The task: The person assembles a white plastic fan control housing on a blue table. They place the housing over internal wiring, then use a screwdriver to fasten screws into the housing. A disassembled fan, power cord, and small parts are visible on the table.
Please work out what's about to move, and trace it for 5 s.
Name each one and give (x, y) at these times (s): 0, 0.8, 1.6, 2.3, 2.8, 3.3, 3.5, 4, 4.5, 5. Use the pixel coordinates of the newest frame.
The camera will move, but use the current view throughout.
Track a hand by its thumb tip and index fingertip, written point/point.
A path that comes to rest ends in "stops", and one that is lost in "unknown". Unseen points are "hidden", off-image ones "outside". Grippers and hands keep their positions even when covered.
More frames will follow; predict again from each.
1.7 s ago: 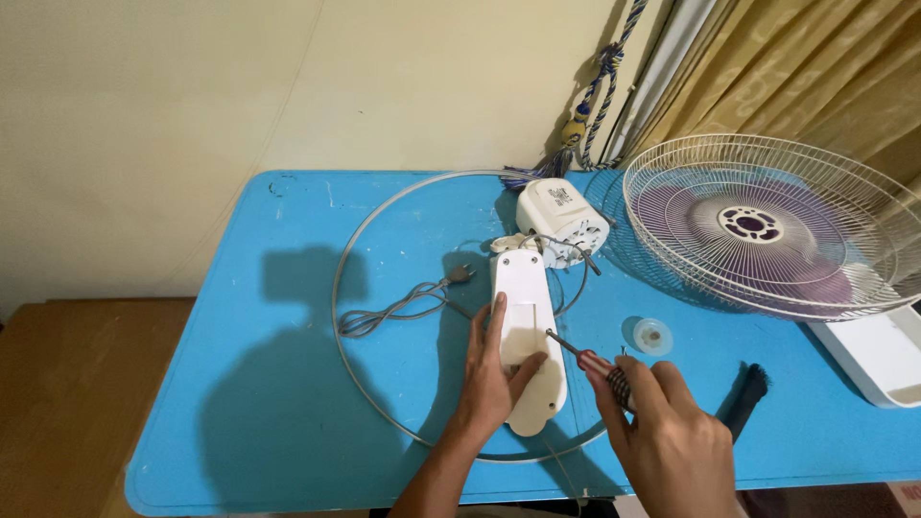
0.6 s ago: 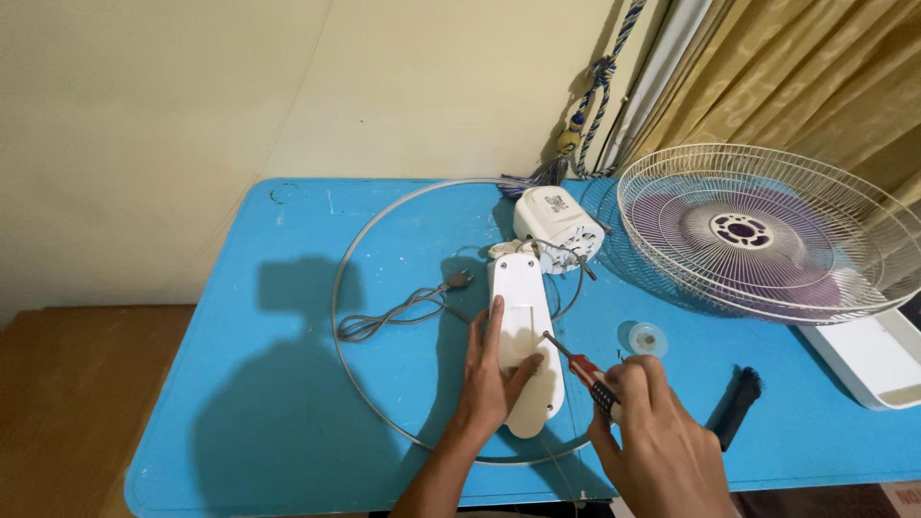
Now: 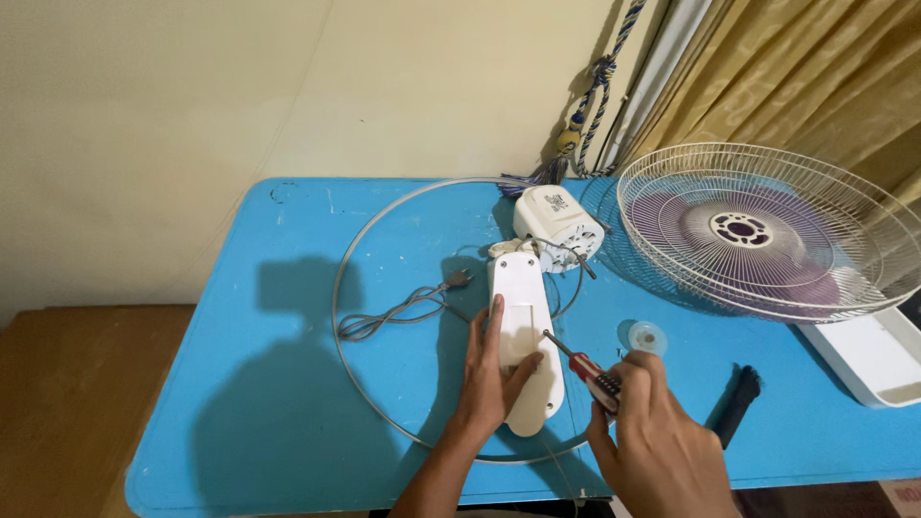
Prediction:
right hand: (597, 400)/(626, 384) (588, 391)/(624, 393) (581, 398)/(609, 359) (584, 396)/(615, 384) (590, 400)/(614, 379) (591, 400)/(620, 385) (589, 400)/(614, 383) (594, 404)/(618, 379) (602, 390)/(630, 365) (592, 389)/(631, 395)

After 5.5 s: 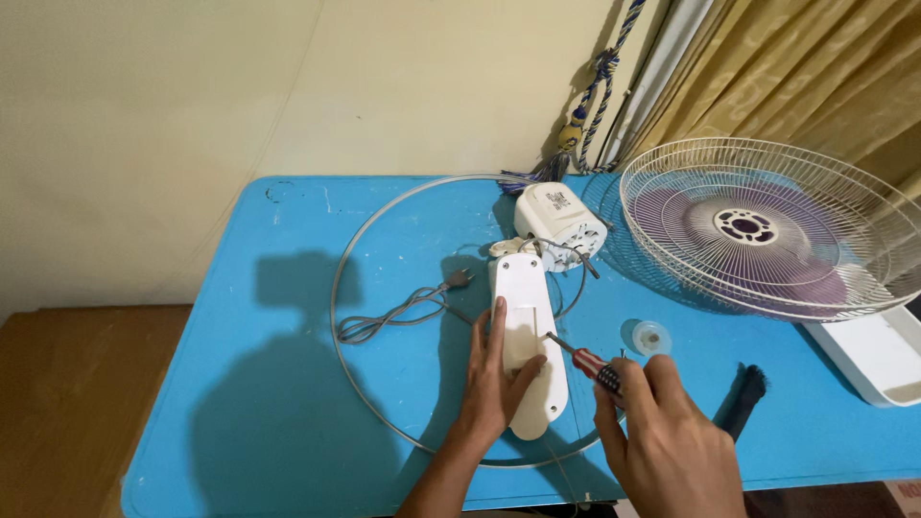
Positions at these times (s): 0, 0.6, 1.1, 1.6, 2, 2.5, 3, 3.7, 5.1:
right hand: (606, 393)/(624, 373) (587, 389)/(624, 370) (595, 398)/(616, 374) (604, 386)/(640, 381) (594, 396)/(622, 368) (598, 391)/(615, 348) (598, 382)/(636, 366) (593, 386)/(629, 363) (597, 402)/(614, 366)

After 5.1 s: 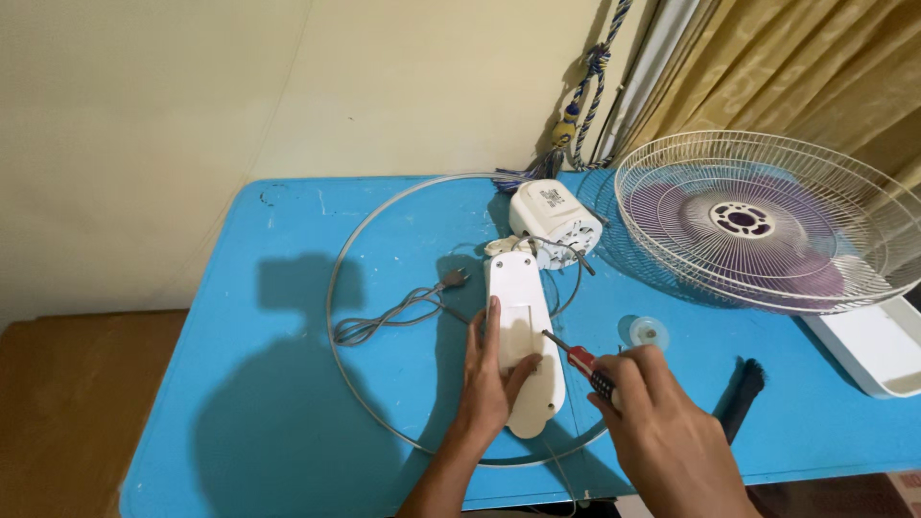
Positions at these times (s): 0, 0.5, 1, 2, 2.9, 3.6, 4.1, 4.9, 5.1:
red and black handled screwdriver: (586, 364) (586, 360) (587, 356) (680, 347) (611, 362) stops
left hand: (537, 354)/(492, 294) (539, 354)/(491, 296) (539, 354)/(493, 296) (538, 356)/(492, 299) (538, 357)/(507, 306) (613, 378)/(611, 368) (620, 392)/(637, 374) (569, 300)/(569, 290) (556, 290)/(554, 280)
right hand: (592, 401)/(609, 365) (583, 391)/(611, 358) (597, 388)/(604, 349) (687, 368)/(716, 358) (582, 391)/(606, 387) (658, 357)/(654, 344) (635, 363)/(628, 351) (581, 310)/(584, 296) (567, 298)/(568, 280)

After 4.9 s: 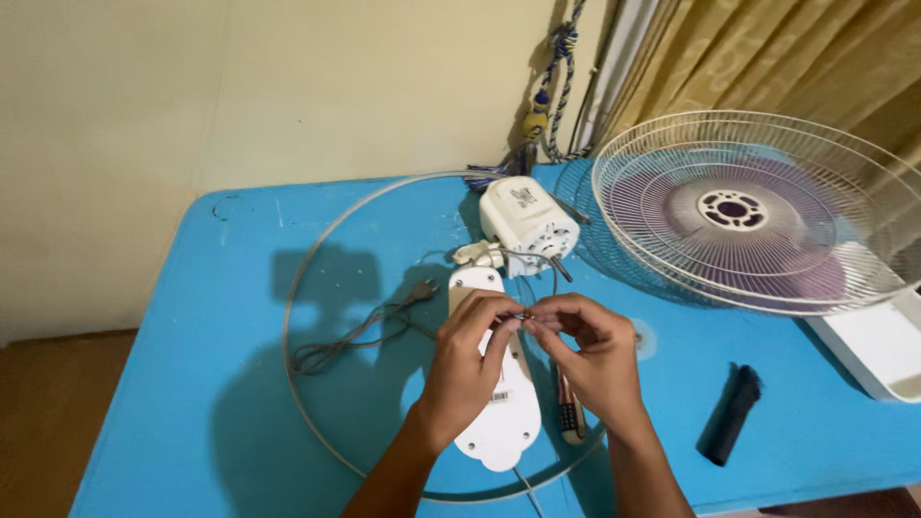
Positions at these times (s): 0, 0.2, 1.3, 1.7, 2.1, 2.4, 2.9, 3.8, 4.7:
small metal screw: (524, 315) (507, 305) (487, 276) (482, 276) (481, 276) (482, 277) (485, 277) stops
left hand: (515, 322)/(514, 311) (499, 312)/(496, 301) (476, 287)/(478, 263) (476, 286)/(477, 264) (477, 286)/(477, 275) (477, 287)/(476, 280) (480, 290)/(479, 279) (496, 301)/(494, 285) (518, 320)/(522, 306)
right hand: (533, 329)/(535, 313) (516, 317)/(517, 297) (501, 286)/(497, 272) (493, 288)/(488, 272) (494, 287)/(492, 272) (491, 285)/(491, 272) (501, 287)/(497, 272) (573, 304)/(575, 294) (575, 338)/(570, 332)

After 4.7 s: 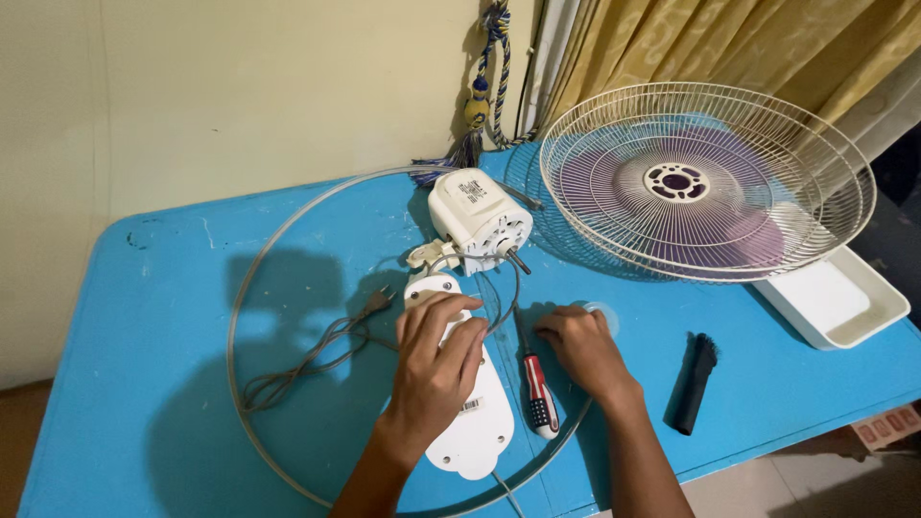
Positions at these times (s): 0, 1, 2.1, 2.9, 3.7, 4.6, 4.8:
red and black handled screwdriver: (534, 378) (542, 379) (515, 387) (496, 382) (470, 375) (382, 387) (340, 405)
small metal screw: (448, 285) (448, 285) (460, 295) (450, 293) (447, 296) (432, 302) (428, 301)
left hand: (483, 334)/(484, 321) (435, 313)/(432, 299) (455, 298)/(454, 286) (450, 300)/(449, 288) (450, 304)/(451, 289) (445, 298)/(449, 288) (445, 297)/(447, 287)
right hand: (545, 336)/(540, 330) (540, 360)/(547, 335) (549, 395)/(546, 364) (537, 390)/(533, 344) (539, 387)/(518, 343) (515, 380)/(501, 325) (488, 365)/(494, 328)

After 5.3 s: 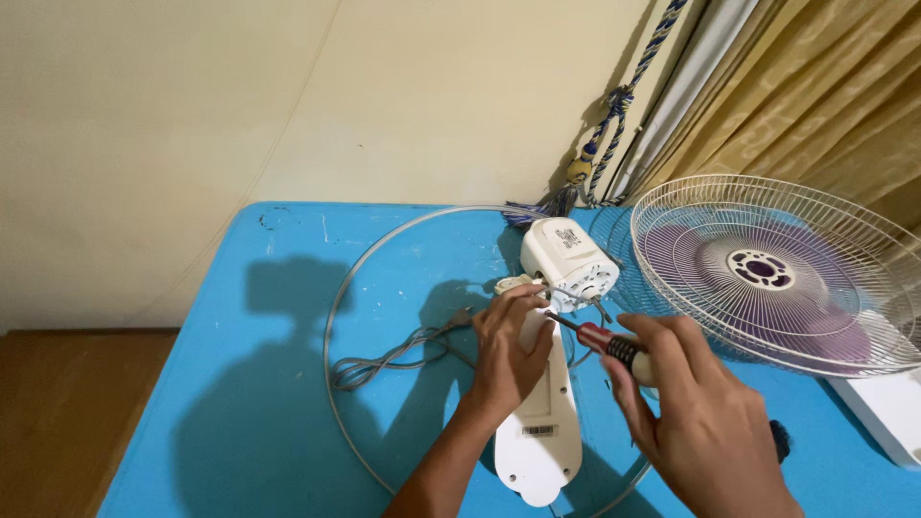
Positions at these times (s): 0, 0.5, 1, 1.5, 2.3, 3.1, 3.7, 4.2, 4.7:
right hand: (609, 366)/(630, 324) (611, 359)/(635, 328) (624, 357)/(643, 329) (625, 372)/(633, 324) (624, 360)/(646, 335) (613, 363)/(641, 342) (616, 364)/(642, 331) (613, 361)/(646, 345) (617, 371)/(645, 321)

